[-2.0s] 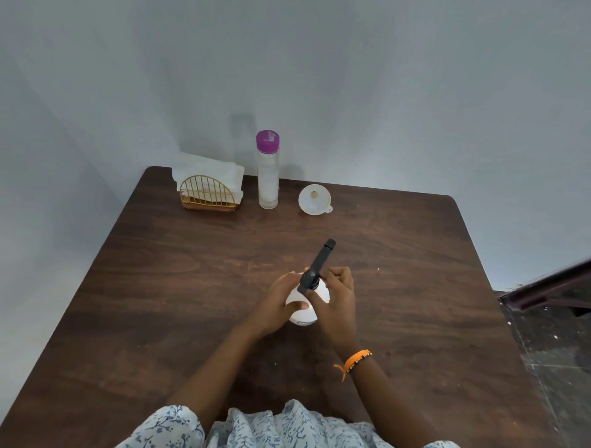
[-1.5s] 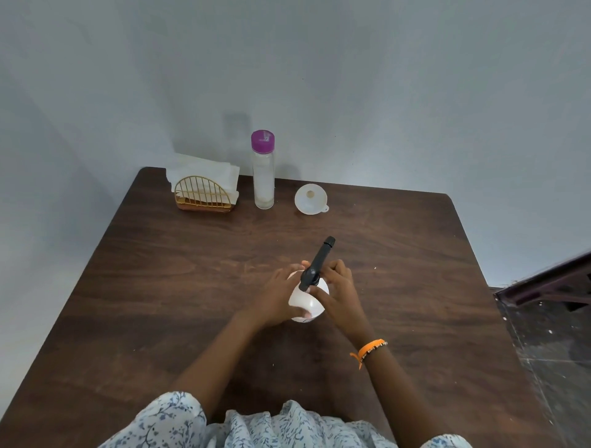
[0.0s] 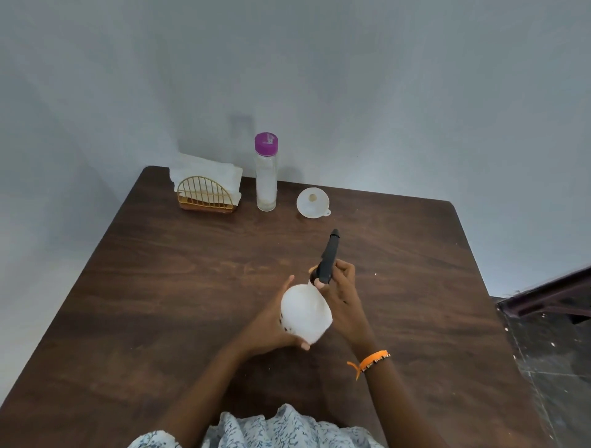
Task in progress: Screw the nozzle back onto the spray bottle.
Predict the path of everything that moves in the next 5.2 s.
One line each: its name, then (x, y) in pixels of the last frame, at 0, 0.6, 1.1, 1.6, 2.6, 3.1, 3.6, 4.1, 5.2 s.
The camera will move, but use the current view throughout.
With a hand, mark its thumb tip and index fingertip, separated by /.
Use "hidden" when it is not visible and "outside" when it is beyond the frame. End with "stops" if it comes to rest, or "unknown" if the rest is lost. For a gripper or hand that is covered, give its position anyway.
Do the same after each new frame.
white spray bottle with black nozzle: (308, 309) (295, 336) (266, 347) (319, 360) (346, 363) (355, 370) (351, 358) (347, 355) (363, 355)
left hand: (317, 338)/(305, 274) (288, 354)/(280, 320) (193, 323)/(214, 322) (276, 315)/(284, 313) (299, 314)/(307, 312) (301, 315)/(308, 314) (300, 314)/(307, 313) (301, 313)/(308, 312) (307, 318)/(314, 319)
right hand: (311, 280)/(306, 273) (268, 280)/(274, 278) (219, 297)/(224, 301) (302, 296)/(301, 304) (324, 305)/(326, 308) (329, 303)/(331, 305) (330, 290)/(331, 301) (327, 289)/(329, 299) (325, 299)/(333, 299)

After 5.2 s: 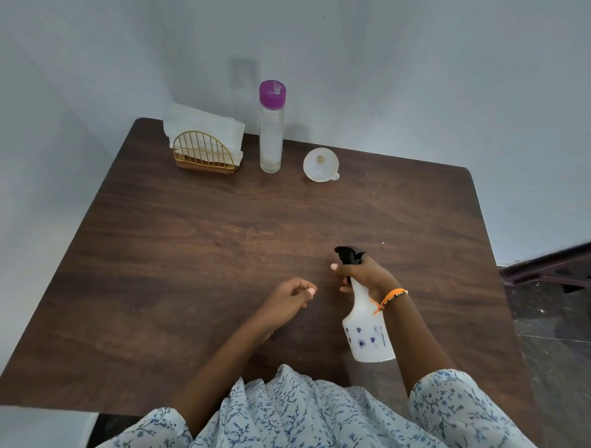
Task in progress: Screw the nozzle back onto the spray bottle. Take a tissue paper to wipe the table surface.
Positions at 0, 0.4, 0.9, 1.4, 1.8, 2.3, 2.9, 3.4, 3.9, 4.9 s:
white spray bottle with black nozzle: (366, 321) (376, 295) (378, 199) (370, 158) stops
left hand: (312, 287)/(319, 288) (320, 282)/(327, 282) (343, 233)/(349, 235) (348, 216)/(349, 203) (340, 220)/(340, 202) (322, 207)/(326, 201) (225, 183)/(229, 176) (194, 176)/(199, 171) (195, 175)/(201, 170) (198, 170)/(204, 165)
right hand: (331, 268)/(339, 267) (356, 233)/(355, 234) (381, 151)/(390, 157) (373, 117)/(386, 118) (370, 121)/(383, 121) (362, 165)/(374, 159) (234, 158)/(229, 155) (238, 152)/(230, 144) (236, 141)/(233, 142) (217, 117)/(218, 116)

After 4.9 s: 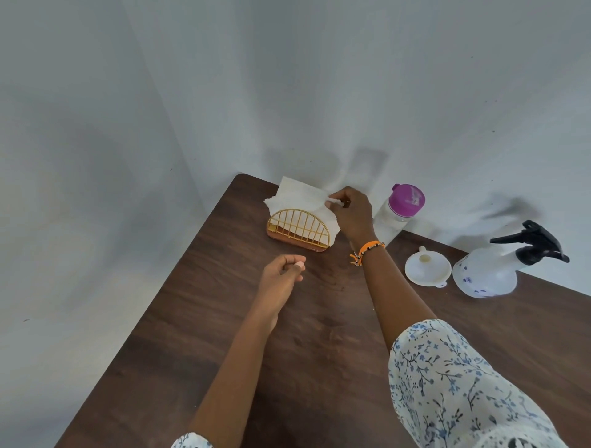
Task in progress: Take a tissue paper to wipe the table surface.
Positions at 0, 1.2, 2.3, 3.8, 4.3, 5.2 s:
white tissue paper: (305, 203) (291, 349) (273, 376) (419, 447) (415, 400) (494, 417)
left hand: (300, 261)/(307, 257) (260, 410)/(286, 399) (240, 436)/(261, 437) outside/(383, 407) outside/(379, 409) outside/(376, 409)
right hand: (328, 202)/(329, 200) (289, 373)/(285, 351) (279, 391)/(262, 370) outside/(405, 428) (414, 430)/(402, 383) (488, 447)/(481, 396)

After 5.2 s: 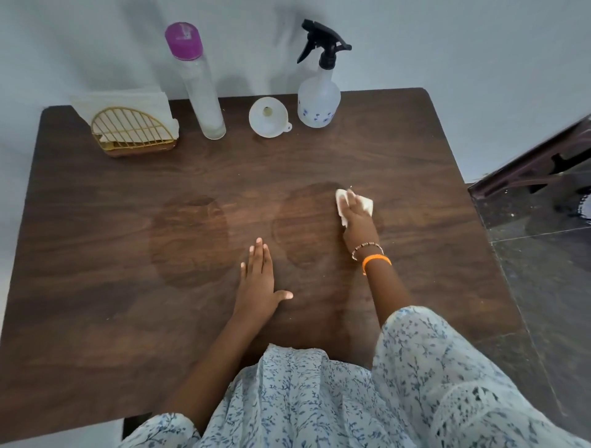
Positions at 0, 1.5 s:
white tissue paper: (353, 205) (508, 198)
left hand: (292, 289)/(262, 242) (519, 216)/(528, 210)
right hand: (354, 227)/(342, 196) (513, 209)/(504, 201)

